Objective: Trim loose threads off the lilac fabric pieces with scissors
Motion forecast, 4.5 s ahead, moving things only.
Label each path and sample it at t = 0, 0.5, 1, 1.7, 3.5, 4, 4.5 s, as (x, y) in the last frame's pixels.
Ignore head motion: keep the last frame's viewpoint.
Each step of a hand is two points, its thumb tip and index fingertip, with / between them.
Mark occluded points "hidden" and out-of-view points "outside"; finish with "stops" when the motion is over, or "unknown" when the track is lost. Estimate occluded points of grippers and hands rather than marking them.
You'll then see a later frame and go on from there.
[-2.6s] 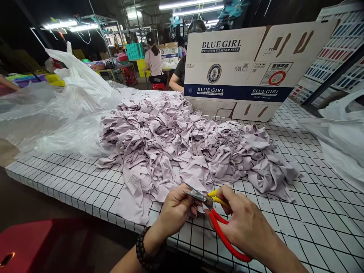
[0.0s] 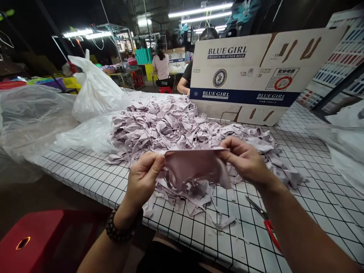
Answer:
red and yellow handled scissors: (266, 221) (266, 221) (266, 221) (266, 221) hidden hidden (229, 202)
lilac fabric piece: (195, 170) (198, 161) (194, 172) (202, 185) (204, 184) (201, 182) (206, 212)
left hand: (164, 159)/(170, 162) (169, 139)/(178, 140) (190, 148)/(190, 157) (179, 171)/(183, 170) (197, 190)/(205, 205) (199, 187)/(206, 197) (204, 186)/(209, 196)
right hand: (215, 153)/(219, 156) (214, 137)/(218, 137) (202, 152)/(207, 156) (225, 192)/(219, 180) unknown

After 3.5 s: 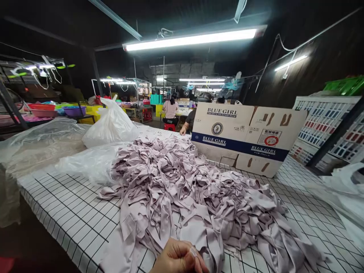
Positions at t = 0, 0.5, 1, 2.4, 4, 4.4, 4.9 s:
lilac fabric piece: (202, 244) (199, 240) outside outside (199, 268) (188, 252) (185, 247)
left hand: (194, 252)/outside (195, 247)/(203, 264) (201, 247)/(207, 264) (201, 260)/outside (181, 249)/(183, 271) (161, 230)/(165, 248) (168, 221)/(176, 226)

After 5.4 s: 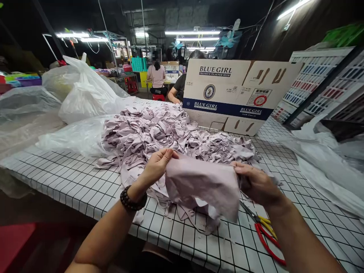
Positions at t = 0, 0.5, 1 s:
lilac fabric piece: (202, 186) (188, 200) (192, 193)
left hand: (174, 149)/(176, 158) (176, 195)/(173, 179) (155, 189)/(162, 188)
right hand: (234, 168)/(230, 175) (211, 212)/(215, 209) (234, 203)/(229, 200)

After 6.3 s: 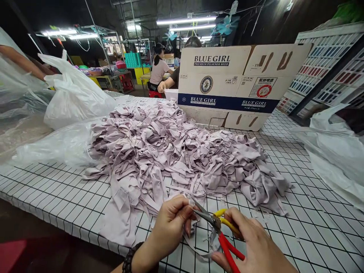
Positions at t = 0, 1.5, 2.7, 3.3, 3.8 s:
red and yellow handled scissors: hidden (214, 228) (214, 229) (266, 237) (281, 252)
lilac fabric piece: (196, 231) (196, 236) (196, 234) (185, 213) (169, 206)
left hand: (195, 204)/(196, 217) (197, 216)/(192, 227) (194, 211)/(195, 224) (165, 193)/(169, 198) (118, 181)/(122, 185)

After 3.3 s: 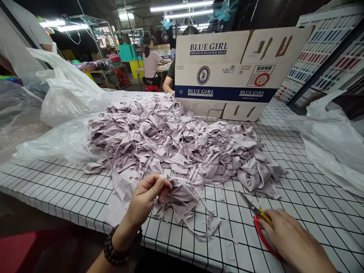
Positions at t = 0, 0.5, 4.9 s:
red and yellow handled scissors: (259, 217) (271, 227) (233, 217)
lilac fabric piece: (183, 197) (168, 193) (185, 192)
left hand: (164, 180)/(167, 185) (118, 170)/(122, 174) (191, 188)/(196, 197)
right hand: (255, 214)/(258, 219) (199, 190)/(198, 192) (232, 234)/(238, 216)

